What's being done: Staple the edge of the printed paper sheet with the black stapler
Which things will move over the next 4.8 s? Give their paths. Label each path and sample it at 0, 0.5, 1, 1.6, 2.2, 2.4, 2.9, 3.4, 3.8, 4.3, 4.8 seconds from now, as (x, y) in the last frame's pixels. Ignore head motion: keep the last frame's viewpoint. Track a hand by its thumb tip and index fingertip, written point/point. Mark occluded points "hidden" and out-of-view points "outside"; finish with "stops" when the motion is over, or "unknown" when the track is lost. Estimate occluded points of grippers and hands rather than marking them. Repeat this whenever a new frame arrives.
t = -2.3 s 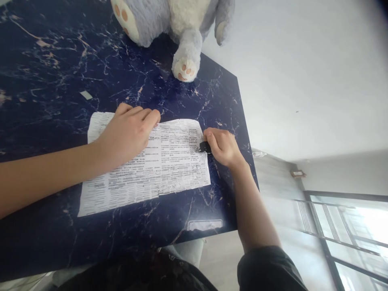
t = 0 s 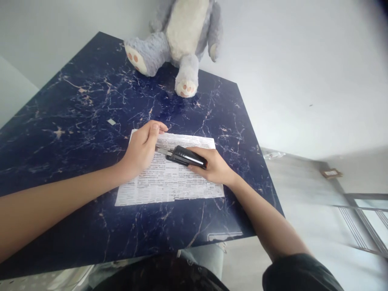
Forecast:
black stapler: (187, 158) (191, 139) (197, 150) (195, 151) (195, 151) (195, 151) (194, 149) (192, 155) (193, 155) (195, 156) (181, 165)
small strip of staples: hidden hidden hidden (218, 134) (228, 130) stops
left hand: (159, 122)/(168, 130) (176, 134)/(181, 133) (179, 155)/(182, 150) (175, 164)/(185, 152) (116, 125)/(129, 122) (116, 117)/(124, 121) (155, 125)/(155, 122) (172, 147)/(174, 148) (173, 151)/(175, 152) (164, 155)/(168, 153) (164, 141)/(164, 136)
right hand: (191, 168)/(183, 150) (201, 152)/(187, 142) (190, 161)/(193, 142) (223, 143)/(217, 140) (231, 128)/(227, 127) (220, 134)/(215, 134) (194, 159)/(193, 144) (194, 163)/(191, 152) (195, 163)/(191, 151) (198, 162)/(194, 152) (184, 172)/(181, 161)

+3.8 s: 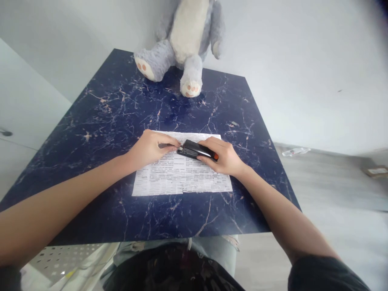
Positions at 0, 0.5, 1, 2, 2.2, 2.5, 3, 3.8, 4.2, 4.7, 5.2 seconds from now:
black stapler: (198, 151) (200, 152) (187, 160) (231, 154) (209, 162) (145, 161) (178, 160) (244, 131) (240, 147) (244, 149) (236, 156)
printed paper sheet: (183, 163) (183, 163) (183, 163) (221, 161) (199, 172) (129, 176) (172, 165) (179, 165) (177, 163) stops
left hand: (179, 148)/(181, 148) (170, 152)/(175, 149) (170, 139)/(170, 134) (157, 117)/(158, 123) (138, 102)/(138, 109) (70, 71)/(72, 85) (144, 108)/(142, 113) (170, 139)/(173, 139) (169, 138)/(171, 139) stops
right hand: (199, 158)/(196, 147) (202, 157)/(198, 148) (189, 166)/(186, 156) (225, 129)/(220, 120) (195, 130)/(190, 121) (136, 129)/(131, 118) (202, 146)/(193, 129) (245, 138)/(246, 126) (240, 152)/(238, 145) (244, 154)/(243, 145) (235, 160)/(235, 153)

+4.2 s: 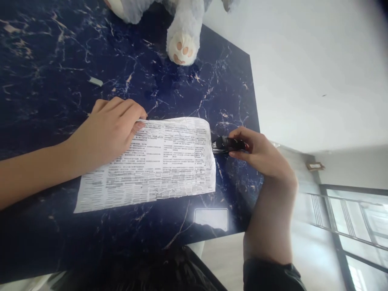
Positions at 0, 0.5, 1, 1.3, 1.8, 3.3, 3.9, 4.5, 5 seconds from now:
black stapler: (231, 145) (235, 149) (225, 155) (219, 156) (233, 157) (178, 144) (177, 131) (185, 141) (182, 140)
left hand: (140, 123)/(145, 123) (137, 123)/(143, 121) (138, 123)/(142, 120) (135, 121)/(141, 119) (134, 120)/(141, 120) (127, 95)/(154, 111) (147, 120)/(156, 118) (144, 148)/(151, 139) (149, 190)/(150, 188)
right hand: (230, 152)/(230, 143) (236, 156)/(236, 145) (224, 163)/(225, 154) (220, 148)/(217, 149) (192, 144)/(195, 138) (189, 160)/(177, 134) (185, 155)/(163, 147) (178, 151)/(179, 132) (155, 188)/(149, 189)

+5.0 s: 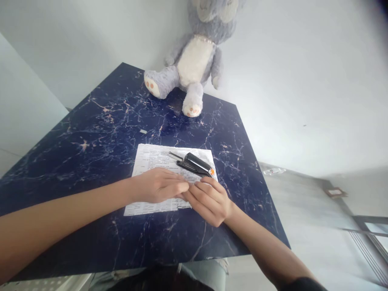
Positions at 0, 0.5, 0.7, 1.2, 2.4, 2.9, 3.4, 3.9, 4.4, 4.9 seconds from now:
black stapler: (196, 166) (196, 166) (196, 166) (196, 165) (195, 168) (195, 167) (197, 168) (186, 180) (216, 178) (189, 177)
printed paper sheet: (174, 179) (174, 179) (174, 179) (174, 179) (174, 179) (174, 179) (174, 179) (174, 179) (207, 177) (178, 183)
small strip of staples: hidden (226, 151) (225, 145) (142, 136) stops
left hand: (185, 195)/(184, 195) (144, 137)/(149, 124) (140, 139)/(147, 131) (170, 149)/(171, 149) (179, 161)/(182, 161) (180, 161)/(182, 161) (174, 160)/(180, 164) (183, 175)/(185, 165) (175, 152)/(176, 153) (122, 104)/(129, 114)
right hand: (186, 197)/(183, 196) (227, 150)/(227, 147) (227, 149)/(229, 143) (200, 170)/(199, 157) (198, 173)/(197, 165) (197, 173)/(197, 167) (202, 172)/(201, 168) (191, 186)/(190, 177) (235, 161)/(223, 159) (183, 152)/(187, 137)

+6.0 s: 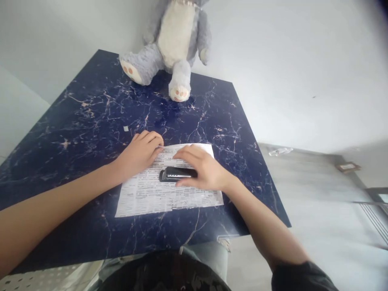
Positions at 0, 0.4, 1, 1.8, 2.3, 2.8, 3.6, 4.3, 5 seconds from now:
black stapler: (179, 175) (224, 135) (229, 156) (223, 156) (220, 156) (221, 129) (171, 163) (175, 148) (179, 151)
printed paper sheet: (170, 179) (167, 174) (167, 172) (167, 172) (174, 170) (179, 172) (176, 175) stops
left hand: (161, 147)/(164, 147) (158, 146)/(161, 151) (156, 143)/(158, 146) (157, 142)/(159, 144) (161, 150)/(168, 148) (161, 148)/(171, 147) (146, 123)/(166, 141) (158, 132)/(169, 137) (166, 156)/(166, 144)
right hand: (178, 173)/(174, 161) (218, 138)/(222, 135) (218, 163)/(221, 159) (200, 147)/(200, 150) (219, 165)/(216, 157) (214, 138)/(222, 138) (180, 174)/(174, 162) (187, 160)/(167, 148) (177, 164)/(171, 152)

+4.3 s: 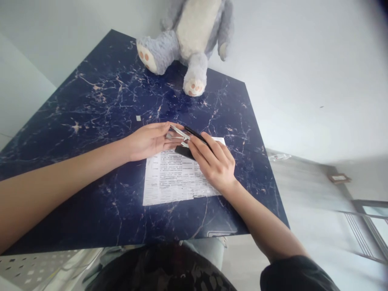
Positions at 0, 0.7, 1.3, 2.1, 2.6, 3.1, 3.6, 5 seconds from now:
black stapler: (189, 143) (195, 147) (199, 149) (199, 149) (196, 147) (195, 153) stops
small strip of staples: (138, 118) (138, 118) hidden hidden (170, 130) hidden hidden hidden
left hand: (176, 125)/(185, 132) (187, 150)/(187, 138) (167, 126)/(175, 127) (155, 118)/(158, 116) (174, 133)/(175, 130) (177, 150)/(181, 145) (177, 149)/(178, 150) (179, 148)/(177, 150)
right hand: (200, 156)/(185, 143) (194, 160)/(192, 147) (228, 133)/(224, 131) (216, 138)/(214, 136) (195, 154)/(195, 147) (195, 159)/(195, 153) stops

